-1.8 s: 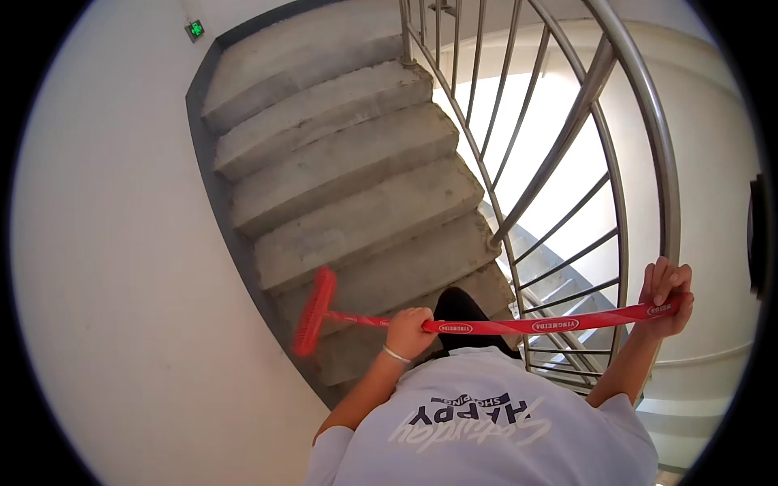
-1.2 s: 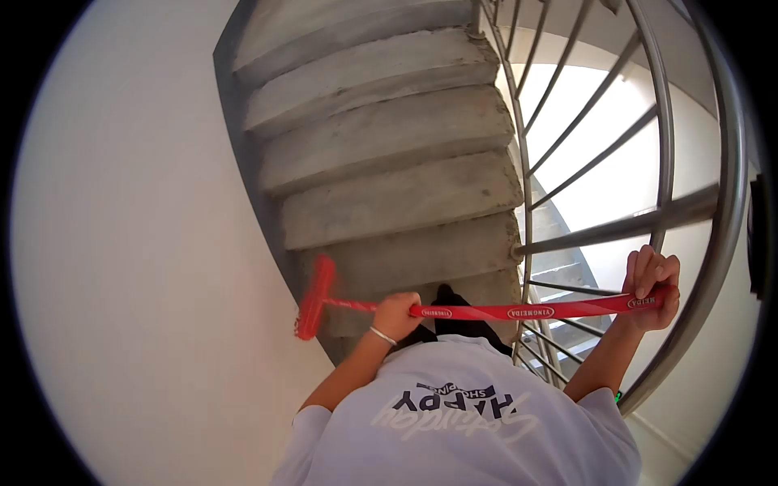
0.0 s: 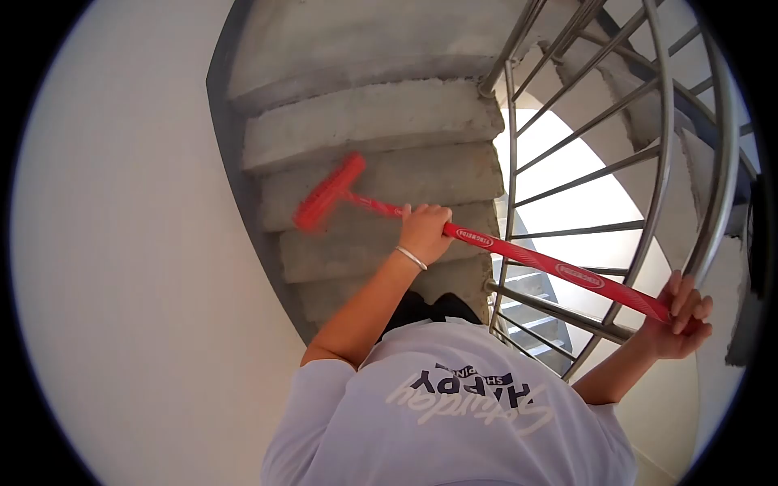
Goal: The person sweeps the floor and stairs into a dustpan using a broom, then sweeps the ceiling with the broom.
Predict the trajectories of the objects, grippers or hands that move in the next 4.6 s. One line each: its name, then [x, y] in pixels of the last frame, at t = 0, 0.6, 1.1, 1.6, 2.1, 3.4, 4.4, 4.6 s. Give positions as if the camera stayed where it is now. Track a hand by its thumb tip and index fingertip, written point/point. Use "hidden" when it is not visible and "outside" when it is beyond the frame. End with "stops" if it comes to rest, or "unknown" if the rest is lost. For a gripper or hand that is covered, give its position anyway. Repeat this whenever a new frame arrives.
red broom: [462, 234] [467, 55] outside outside hidden outside outside outside
left hand: [449, 231]/[443, 228] [452, 78]/[438, 74] [432, 5]/outside outside outside outside outside outside
right hand: [710, 318]/[695, 314] [706, 174]/[677, 158] unknown

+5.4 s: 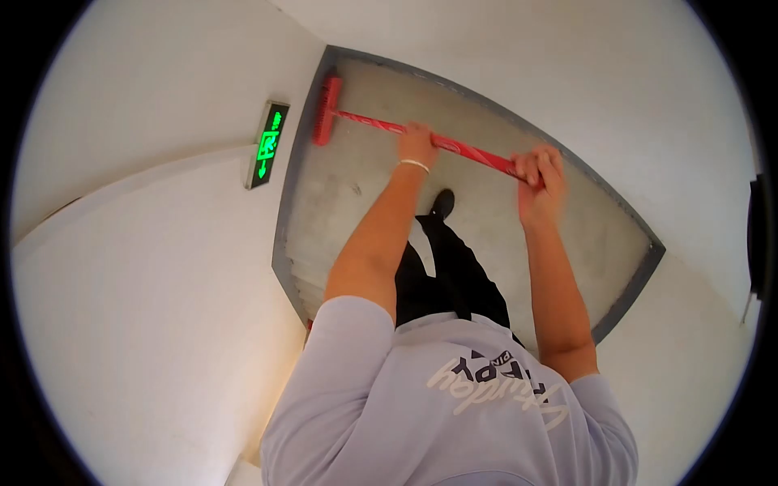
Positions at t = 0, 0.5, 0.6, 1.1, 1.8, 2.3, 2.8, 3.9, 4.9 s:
red broom: [442, 142] [459, 136] [458, 143] [442, 159] [435, 178] [454, 138] [482, 202] [514, 288] [504, 271]
left hand: [431, 139]/[427, 135] [445, 134]/[443, 126] [445, 143]/[442, 134] [436, 161]/[432, 150] [426, 177]/[424, 167] [443, 147]/[438, 139] [474, 204]/[474, 194] [505, 268]/[504, 259] [498, 245]/[498, 236]
right hand: [544, 154]/[536, 153] [561, 163]/[555, 163] [569, 173]/[562, 173] [559, 211]/[553, 207] [540, 245]/[533, 250] [599, 184]/[589, 176] [580, 298]/[577, 289] [581, 385]/[580, 378] [583, 373]/[585, 365]

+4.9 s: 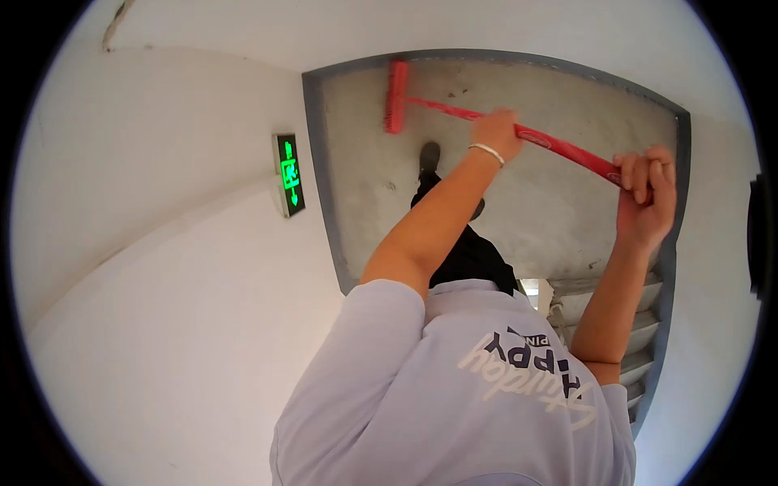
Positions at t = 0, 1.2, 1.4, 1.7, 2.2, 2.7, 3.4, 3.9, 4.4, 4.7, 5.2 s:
red broom: [525, 134] [406, 82] [444, 68] [438, 67] [562, 137] [552, 201] [579, 203] [602, 312] [567, 253] [615, 297] [631, 192]
left hand: [518, 132]/[513, 126] [403, 104]/[396, 101] [448, 95]/[441, 93] [441, 93]/[436, 90] [545, 146]/[544, 143] [526, 198]/[526, 191] [552, 185]/[552, 182] [580, 299]/[581, 294] [539, 233]/[541, 226] [589, 278]/[592, 271] [602, 175]/[599, 168]
right hand: [657, 168]/[650, 155] [459, 32]/[452, 33] [542, 29]/[532, 20] [537, 31]/[527, 24] [664, 203]/[662, 193] [614, 281]/[614, 275] [625, 279]/[626, 273] [629, 393]/[634, 385] [602, 328]/[603, 324] [642, 371]/[645, 364] [677, 254]/[675, 248]

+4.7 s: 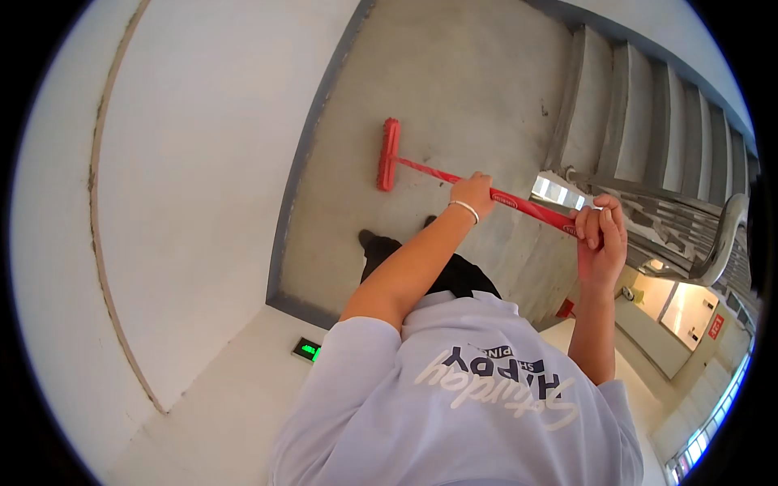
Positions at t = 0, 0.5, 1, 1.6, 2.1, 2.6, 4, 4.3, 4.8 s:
red broom: [498, 196] [395, 123] [413, 24] [486, 65] [455, 25] outside outside outside outside
left hand: [487, 196]/[483, 188] [390, 136]/[386, 133] [418, 49]/[419, 45] [484, 100]/[484, 96] [450, 57]/[447, 53] outside outside outside outside
right hand: [604, 210]/[595, 203] [469, 78]/[460, 79] outside [573, 35]/[564, 30] outside outside outside outside outside

